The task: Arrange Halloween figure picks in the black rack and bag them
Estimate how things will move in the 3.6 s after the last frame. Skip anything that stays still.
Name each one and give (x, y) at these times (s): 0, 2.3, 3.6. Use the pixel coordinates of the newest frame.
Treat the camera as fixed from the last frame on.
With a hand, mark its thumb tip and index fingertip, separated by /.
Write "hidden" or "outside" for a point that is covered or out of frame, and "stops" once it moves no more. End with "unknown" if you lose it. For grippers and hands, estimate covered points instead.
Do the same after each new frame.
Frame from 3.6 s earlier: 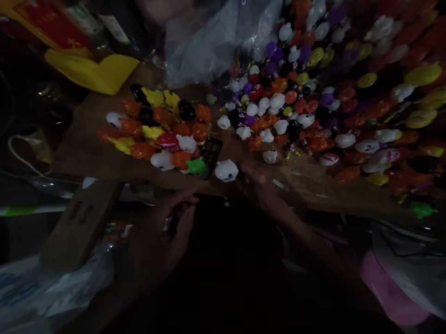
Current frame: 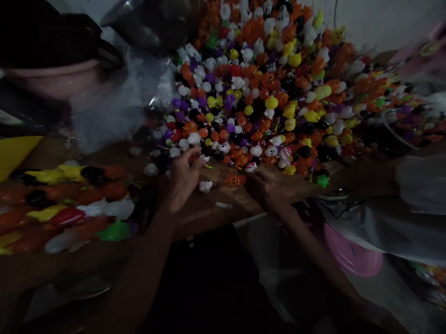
orange pumpkin pick: (234, 180) (130, 194) (130, 194)
left hand: (201, 159)/(202, 150) (173, 241)/(192, 217) (178, 213)/(179, 204)
right hand: (250, 184)/(246, 177) (230, 166)/(228, 165) (150, 185)/(156, 189)

